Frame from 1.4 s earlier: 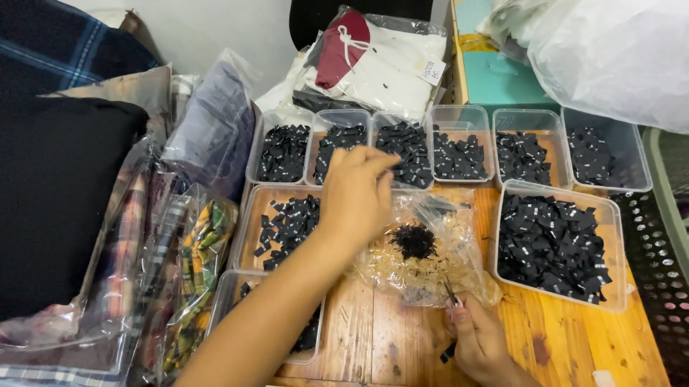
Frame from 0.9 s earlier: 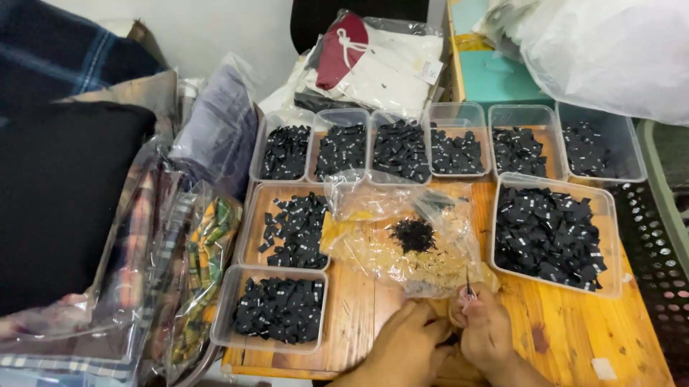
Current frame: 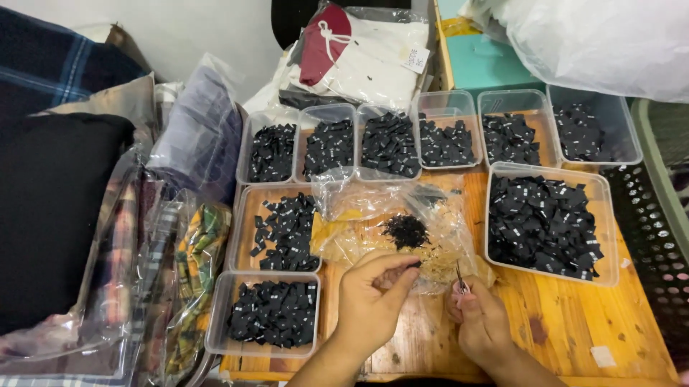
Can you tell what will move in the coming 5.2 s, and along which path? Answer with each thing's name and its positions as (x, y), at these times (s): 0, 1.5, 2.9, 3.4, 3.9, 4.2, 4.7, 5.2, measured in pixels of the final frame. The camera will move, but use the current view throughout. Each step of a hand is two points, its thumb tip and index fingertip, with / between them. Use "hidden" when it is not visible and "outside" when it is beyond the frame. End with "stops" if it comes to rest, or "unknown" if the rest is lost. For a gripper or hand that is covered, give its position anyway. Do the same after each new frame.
small black thread snips: (461, 283) (437, 282) (432, 282) stops
left hand: (416, 272)/(418, 259) (410, 268)/(414, 262) (417, 274)/(420, 272) stops
right hand: (467, 295)/(453, 306) (443, 296)/(438, 297) (438, 296)/(436, 303) (438, 298)/(437, 304) (438, 298)/(434, 301) (437, 299)/(438, 306) (435, 297)/(436, 305) (438, 291)/(434, 300)

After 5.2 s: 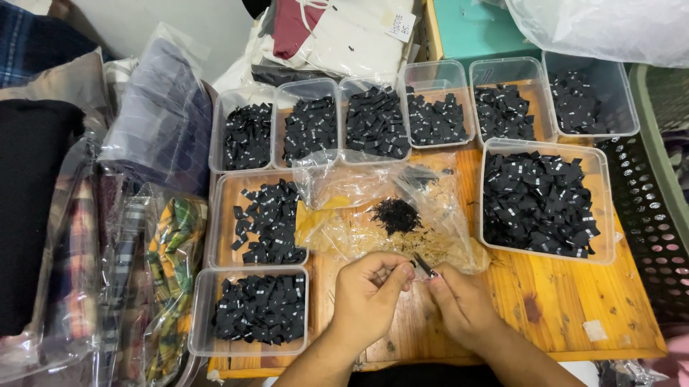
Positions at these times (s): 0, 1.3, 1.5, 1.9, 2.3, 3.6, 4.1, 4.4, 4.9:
small black thread snips: (425, 268) (436, 269) (435, 270) (440, 272) (440, 272) (441, 273) (439, 274) (436, 273) (433, 272)
small black fabric label: (412, 263) (403, 253) (402, 263) (411, 276) (405, 263) (411, 259) (415, 264) (415, 275) (358, 160)
left hand: (408, 267)/(413, 268) (398, 259)/(405, 247) (404, 266)/(409, 257) (408, 273)/(417, 267) (415, 273)/(410, 252) (408, 273)/(397, 251) (405, 272)/(407, 261) (408, 281)/(412, 275) (352, 173)/(357, 157)
right hand: (433, 281)/(429, 290) (445, 283)/(439, 297) (444, 284)/(436, 294) (448, 285)/(439, 295) (448, 286)/(439, 297) (450, 287)/(442, 299) (446, 289)/(438, 296) stops

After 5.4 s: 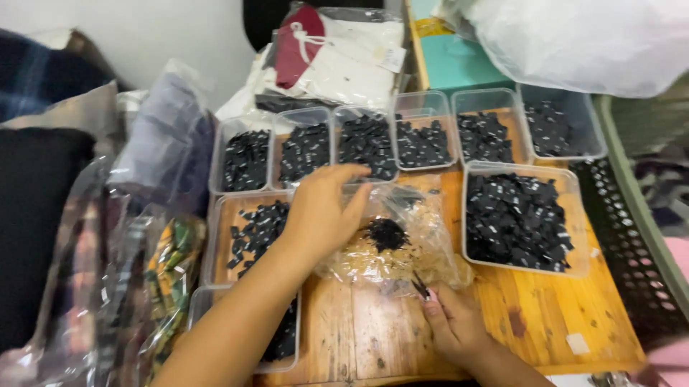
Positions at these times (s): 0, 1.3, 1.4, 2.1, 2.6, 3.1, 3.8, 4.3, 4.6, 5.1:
small black thread snips: (422, 289) (521, 298) (520, 297) (521, 294) (520, 290) (514, 293) (501, 292) (489, 296) (482, 298) (470, 302)
handful of black fabric labels: hidden hidden hidden hidden (507, 207) (429, 317) (415, 323) (413, 323) (404, 322) (404, 322)
small black fabric label: hidden hidden hidden hidden hidden hidden hidden hidden (382, 323) (390, 301)
left hand: (370, 186)/(370, 170) (488, 235)/(498, 247) (485, 236)/(497, 247) (500, 216)/(515, 224) (526, 218)/(530, 211) (429, 320)/(442, 313) (403, 330)/(405, 309) (403, 329)/(403, 310) (396, 320)/(400, 305) (387, 308)/(391, 299)
right hand: (429, 303)/(423, 305) (528, 307)/(508, 315) (527, 308)/(509, 314) (527, 306)/(508, 316) (526, 303)/(503, 304) (523, 308)/(500, 310) (504, 307)/(492, 311) (534, 372)/(529, 357) outside (471, 301)/(464, 320)

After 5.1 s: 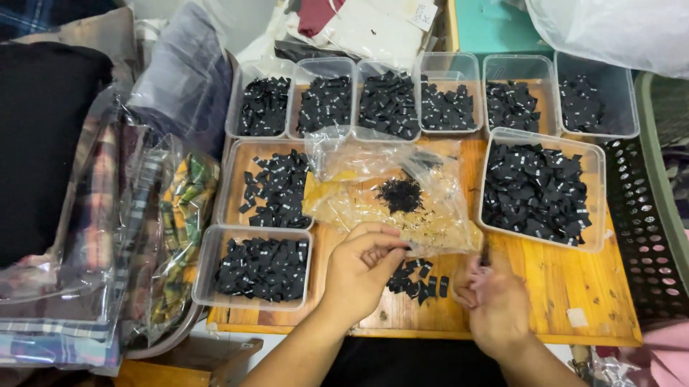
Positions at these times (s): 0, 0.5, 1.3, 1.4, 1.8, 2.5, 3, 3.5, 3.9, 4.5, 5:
small black thread snips: (483, 259) (433, 237) (420, 238) (419, 238) (420, 237) (418, 237) (417, 235) (417, 235) (416, 236) (417, 236) (426, 235)
small black fabric label: (407, 247) (413, 223) (409, 220) stops
left hand: (402, 253)/(408, 245) (413, 229)/(417, 215) (409, 223)/(411, 219) (409, 223)/(412, 219) (412, 223)/(414, 221) (411, 221)/(414, 222) (410, 224)/(412, 223) (411, 224)/(414, 223) (410, 225)/(413, 224) (411, 224)/(414, 227) (410, 221)/(414, 218)
right hand: (484, 259)/(476, 276) (440, 253)/(437, 260) (429, 251)/(425, 257) (428, 250)/(424, 256) (429, 249)/(425, 258) (427, 250)/(426, 261) (426, 249)/(425, 262) (426, 250)/(426, 261) (425, 251)/(426, 262) (425, 249)/(425, 261) (435, 247)/(426, 262)

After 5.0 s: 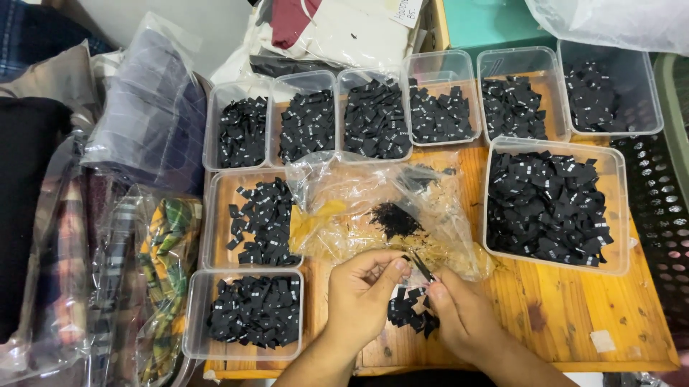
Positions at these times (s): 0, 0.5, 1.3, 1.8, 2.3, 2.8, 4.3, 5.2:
left hand: (403, 263)/(408, 258) (385, 253)/(401, 243) (394, 264)/(403, 251) (400, 265)/(404, 251) (405, 267)/(402, 256) (400, 265)/(403, 259) (406, 268)/(408, 265) (407, 272)/(409, 271)

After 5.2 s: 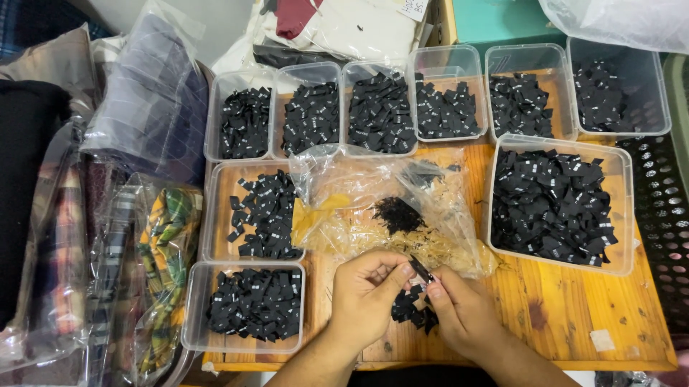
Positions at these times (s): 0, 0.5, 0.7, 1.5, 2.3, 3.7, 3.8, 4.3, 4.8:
small black thread snips: (422, 271) (420, 270) (420, 270) (419, 271) (439, 271) (450, 278) (451, 277) (458, 282) (455, 285)
small black fabric label: (410, 261) (408, 261) (407, 261) (406, 262) (405, 257) (362, 127) hidden hidden hidden
left hand: (411, 268)/(414, 267) (410, 268)/(413, 266) (410, 269)/(414, 268) (412, 271)/(415, 269) (393, 261)/(408, 251) (367, 132)/(373, 115) (382, 160)/(384, 138) (394, 319)/(401, 305) (392, 305)/(394, 305)
right hand: (433, 286)/(428, 293) (432, 286)/(429, 293) (432, 287)/(429, 293) (430, 287)/(430, 295) (450, 290)/(437, 304) (457, 295)/(444, 306) (459, 294)/(444, 303) (461, 300)/(447, 304) (461, 303)/(447, 307)

